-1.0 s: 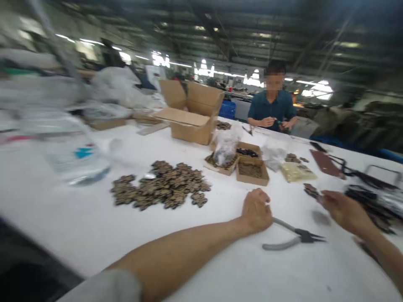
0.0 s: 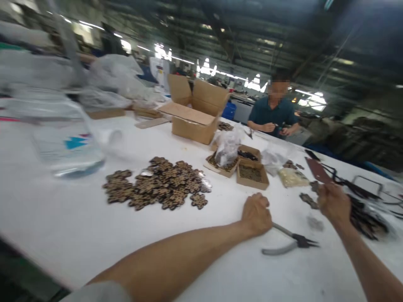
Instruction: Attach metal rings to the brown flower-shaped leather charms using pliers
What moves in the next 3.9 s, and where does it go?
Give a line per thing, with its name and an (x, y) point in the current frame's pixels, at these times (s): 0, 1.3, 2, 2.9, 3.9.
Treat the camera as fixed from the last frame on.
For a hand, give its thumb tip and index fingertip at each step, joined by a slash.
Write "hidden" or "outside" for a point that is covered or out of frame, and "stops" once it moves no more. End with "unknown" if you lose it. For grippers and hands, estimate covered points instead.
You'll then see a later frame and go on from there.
grey-handled pliers: (296, 242) (296, 242) (296, 242) (296, 242) (289, 233)
brown flower-shaped leather charm: (315, 187) (275, 202) (277, 208) (268, 204) (264, 203)
left hand: (271, 213)/(273, 208) (294, 210)/(285, 201) (293, 215)/(285, 203) (273, 209)/(282, 202) (286, 226)/(289, 223)
right hand: (314, 185)/(313, 185) (336, 223)/(334, 226) (327, 231)/(330, 235) (297, 222)/(296, 220) (300, 234)/(292, 226)

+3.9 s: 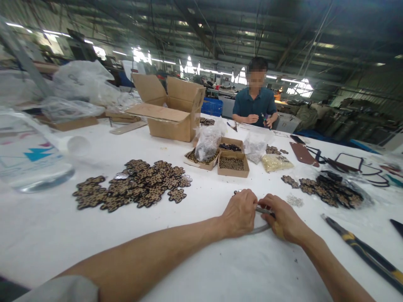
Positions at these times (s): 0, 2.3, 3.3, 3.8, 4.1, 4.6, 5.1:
grey-handled pliers: (266, 216) hidden hidden hidden hidden (262, 193) (257, 203)

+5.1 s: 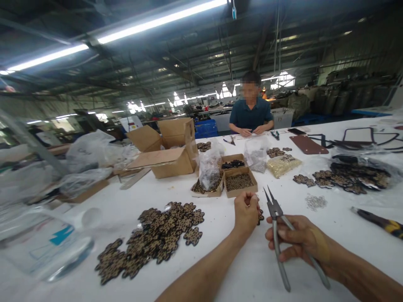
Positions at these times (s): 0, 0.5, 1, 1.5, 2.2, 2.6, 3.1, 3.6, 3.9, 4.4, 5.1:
grey-handled pliers: (277, 218) (272, 225) (272, 229) (276, 229) (274, 230) (274, 232) (274, 235) (273, 237) stops
small metal ring: (256, 196) (255, 196) (258, 197) (262, 198) (261, 198) (260, 197) (262, 202) stops
left hand: (257, 195)/(257, 199) (257, 196)/(256, 199) (259, 197)/(258, 199) (266, 197)/(262, 198) (262, 197)/(260, 198) stops
right hand: (279, 233)/(270, 222) (291, 262)/(264, 218) (291, 266)/(262, 223) (294, 260)/(267, 225) (293, 264)/(264, 226) (287, 264)/(263, 228) (284, 264)/(262, 232) (283, 264)/(262, 234) (283, 264)/(263, 234) (289, 283)/(260, 235) (290, 276)/(261, 236)

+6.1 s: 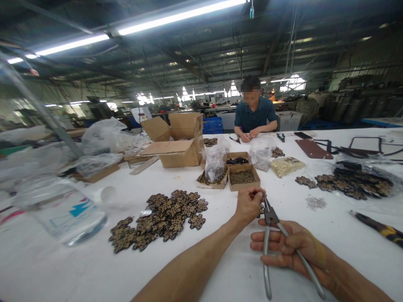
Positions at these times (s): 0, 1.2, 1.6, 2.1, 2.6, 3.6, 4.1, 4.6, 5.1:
grey-handled pliers: (272, 223) (273, 226) (286, 212) (302, 200) (305, 203) (307, 206) (307, 205) (304, 203) (290, 195)
small metal ring: (264, 194) (266, 195) (285, 183) (316, 182) (326, 183) (328, 186) (328, 185) (322, 183) (305, 173)
left hand: (264, 193)/(267, 193) (266, 192)/(265, 193) (275, 192)/(269, 193) (314, 247)/(294, 212) (294, 238)/(284, 210) (295, 243)/(286, 214) (297, 244)/(286, 214) (302, 241)/(296, 215) unknown
right hand: (290, 256)/(262, 224) (287, 257)/(263, 227) (288, 235)/(277, 212) (293, 214)/(297, 199) (288, 204)/(297, 199) (287, 205)/(296, 204) (287, 204)/(295, 204) (304, 192)/(289, 200) (273, 222)/(271, 201)

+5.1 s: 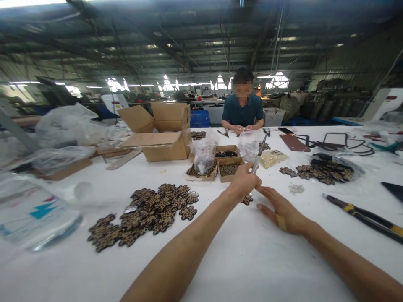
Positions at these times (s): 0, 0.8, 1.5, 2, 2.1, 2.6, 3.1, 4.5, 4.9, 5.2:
grey-handled pliers: (283, 179) (263, 168) (285, 171) (287, 174) (286, 174) (285, 176) (286, 176) (282, 175) (285, 176) (288, 177)
brown flower-shaped leather charm: (247, 200) (284, 189) (299, 165) (299, 164) (299, 163) (299, 164) (299, 164) (303, 165) (308, 175) (309, 181)
small metal ring: (289, 162) (269, 150) (287, 162) (292, 163) (292, 163) (291, 164) (292, 164) (292, 166) (298, 171) (299, 175)
right hand: (261, 207)/(259, 189) (276, 190)/(274, 186) (307, 159)/(305, 157) (309, 159)/(309, 160) (310, 159)/(310, 160) (308, 160)/(309, 160) (308, 160)/(309, 161) (309, 163)/(312, 162) (303, 169)/(299, 167) (301, 175)/(295, 174)

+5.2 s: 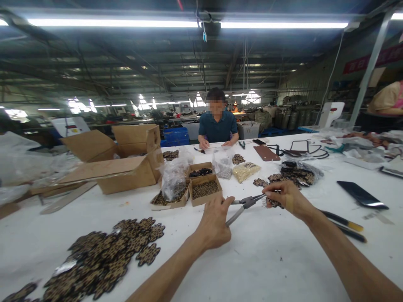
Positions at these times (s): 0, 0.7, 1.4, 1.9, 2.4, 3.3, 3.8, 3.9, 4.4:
grey-handled pliers: (244, 205) (231, 229) stops
brown flower-shaped leather charm: (274, 200) (253, 212) hidden hidden (237, 220) (229, 214) (231, 216) (233, 217) (234, 219)
left hand: (222, 230)/(236, 201) (241, 231)/(239, 210) (240, 218)/(243, 219) (241, 223)/(243, 226) (238, 221)/(241, 218) (234, 214)/(237, 215) (235, 215)/(238, 216) (236, 216)/(238, 217) (236, 219)/(239, 220)
right hand: (265, 194)/(263, 193) (251, 203)/(249, 199) (243, 217)/(242, 210) (244, 220)/(245, 221) (242, 216)/(244, 218) (271, 198)/(272, 198) (272, 207)/(272, 208) stops

